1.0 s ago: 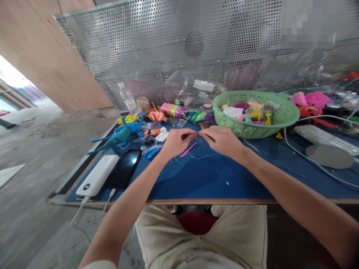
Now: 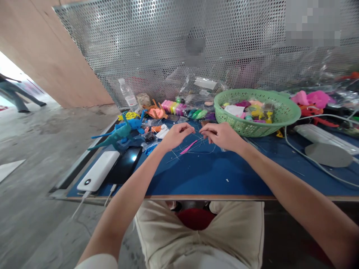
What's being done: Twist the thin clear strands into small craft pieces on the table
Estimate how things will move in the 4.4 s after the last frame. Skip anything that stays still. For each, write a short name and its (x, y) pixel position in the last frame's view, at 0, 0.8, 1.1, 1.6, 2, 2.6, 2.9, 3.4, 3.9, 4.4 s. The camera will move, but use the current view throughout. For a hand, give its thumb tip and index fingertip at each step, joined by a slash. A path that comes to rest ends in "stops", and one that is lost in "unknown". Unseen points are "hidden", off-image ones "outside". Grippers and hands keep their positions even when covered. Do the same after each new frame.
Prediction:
thin clear strand: (199, 140) (200, 142) (200, 142) (197, 140) (199, 143) (198, 143) (195, 148) (191, 153) (196, 133) (196, 137)
left hand: (195, 129)/(194, 135) (195, 127)/(193, 133) (193, 126)/(191, 132) (189, 124)/(188, 129) (195, 132)/(196, 132) (190, 130)/(191, 132) (188, 126)/(189, 132) (193, 125)/(194, 131) (183, 117)/(187, 124) (189, 125)/(187, 134)
right hand: (203, 132)/(199, 136) (206, 128)/(197, 127) (206, 128)/(198, 127) (206, 127)/(201, 123) (201, 132)/(198, 134) (204, 129)/(203, 131) (204, 130)/(202, 131) (201, 129)/(201, 134) (208, 123)/(209, 128) (204, 128)/(200, 129)

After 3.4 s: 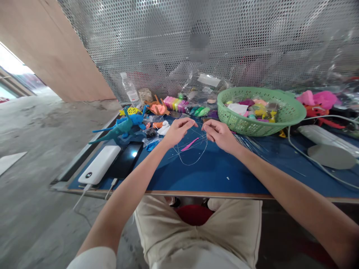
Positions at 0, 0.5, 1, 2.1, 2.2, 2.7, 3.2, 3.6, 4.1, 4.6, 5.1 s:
thin clear strand: (192, 149) (198, 130) (198, 134) (196, 134) (196, 133) (196, 135) (194, 140) (193, 135) (195, 137) (196, 134) (197, 138)
left hand: (195, 121)/(197, 128) (186, 113)/(190, 121) (192, 121)/(189, 131) (190, 128)/(191, 135) (189, 125)/(191, 129) (191, 129)/(191, 134) (189, 140)/(187, 145) (187, 123)/(186, 130) (189, 130)/(188, 136) (193, 140)/(188, 126) (201, 145)/(196, 124)
right hand: (203, 126)/(203, 131) (211, 120)/(212, 125) (207, 125)/(203, 126) (205, 128)/(201, 131) (207, 125)/(205, 127) (204, 129)/(198, 122) (203, 138)/(198, 139) (203, 139)/(201, 115) (202, 140)/(201, 127) (203, 139)/(201, 120) (199, 141)/(198, 126)

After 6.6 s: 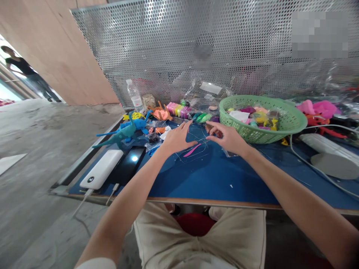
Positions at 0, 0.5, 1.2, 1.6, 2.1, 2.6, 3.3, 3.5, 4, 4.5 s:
thin clear strand: (200, 143) (200, 140) (202, 140) (202, 140) (201, 142) (202, 137) (202, 138) (203, 138) (204, 139) (206, 140)
left hand: (198, 142)/(192, 121) (198, 139)/(195, 123) (198, 140)/(196, 121) (201, 142)/(197, 124) (198, 142)/(200, 126) (191, 129)/(195, 128) (198, 132)/(197, 133) (199, 133)/(197, 134) (202, 137)/(200, 138) (204, 139)/(202, 138)
right hand: (207, 137)/(205, 122) (208, 134)/(206, 120) (207, 137)/(207, 134) (204, 140)/(207, 140) (207, 133)/(205, 138) (217, 122)/(212, 127) (206, 134)/(204, 137) (206, 135)/(207, 140) (207, 139)/(210, 146) (209, 139)/(219, 147)

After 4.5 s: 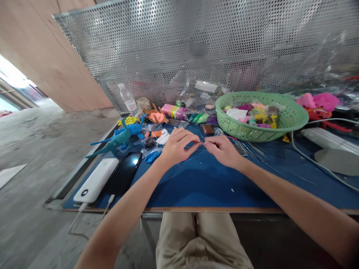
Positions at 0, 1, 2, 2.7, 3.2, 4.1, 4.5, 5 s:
left hand: (200, 143)/(198, 143) (204, 140)/(205, 141) (199, 136)/(201, 136) (200, 137)/(200, 137) (197, 139)/(199, 138) (195, 138)/(195, 139) (195, 139)/(197, 140) (197, 138)/(195, 138)
right hand: (205, 143)/(216, 151) (210, 141)/(217, 150) (206, 137)/(206, 143) (206, 140)/(201, 141) (204, 141)/(200, 141) (202, 140)/(199, 140) (204, 139)/(200, 142) (202, 136)/(200, 138)

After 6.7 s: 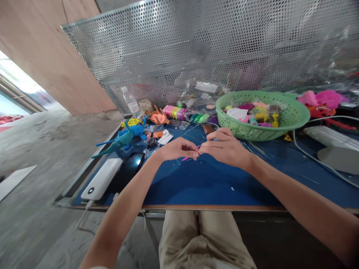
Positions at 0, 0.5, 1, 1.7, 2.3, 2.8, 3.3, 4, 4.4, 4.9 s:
thin clear strand: (198, 134) (197, 139) (194, 138) (194, 143) (195, 146) (196, 144) (195, 144) (196, 145) (198, 142) (200, 143)
left hand: (199, 156)/(199, 158) (189, 135)/(187, 140) (179, 123)/(173, 132) (185, 126)/(184, 133) (193, 133)/(191, 140) (195, 137)/(195, 142) (191, 136)/(192, 140) (194, 153)/(193, 132) (191, 146)/(191, 125) (196, 144)/(193, 124)
right hand: (205, 147)/(200, 152) (208, 135)/(207, 136) (213, 123)/(214, 132) (198, 145)/(199, 121) (194, 153)/(196, 128) (196, 150)/(198, 139) (196, 150)/(195, 136) (202, 147)/(195, 129) (208, 131)/(205, 130) (212, 125)/(210, 132)

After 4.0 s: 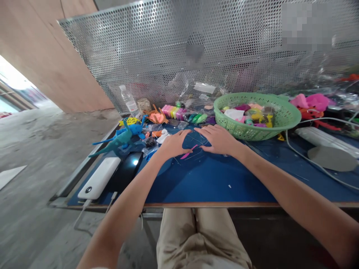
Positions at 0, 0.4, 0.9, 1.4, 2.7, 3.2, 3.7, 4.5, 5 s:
thin clear strand: (195, 144) (196, 141) (199, 141) (200, 141) (201, 138) (202, 139) (202, 138) (196, 137) (196, 142)
left hand: (193, 152)/(192, 132) (190, 145)/(190, 124) (195, 143)/(192, 123) (197, 145)/(195, 127) (199, 140)/(193, 126) (202, 146)/(198, 128) (204, 148)/(198, 128) (188, 127)/(193, 126) (190, 130)/(191, 131)
right hand: (200, 146)/(194, 129) (207, 130)/(203, 130) (211, 125)/(209, 131) (210, 125)/(206, 132) (211, 121)/(209, 128) (204, 131)/(201, 131) (204, 131)/(202, 131) (201, 131)/(198, 133) (203, 132)/(198, 129)

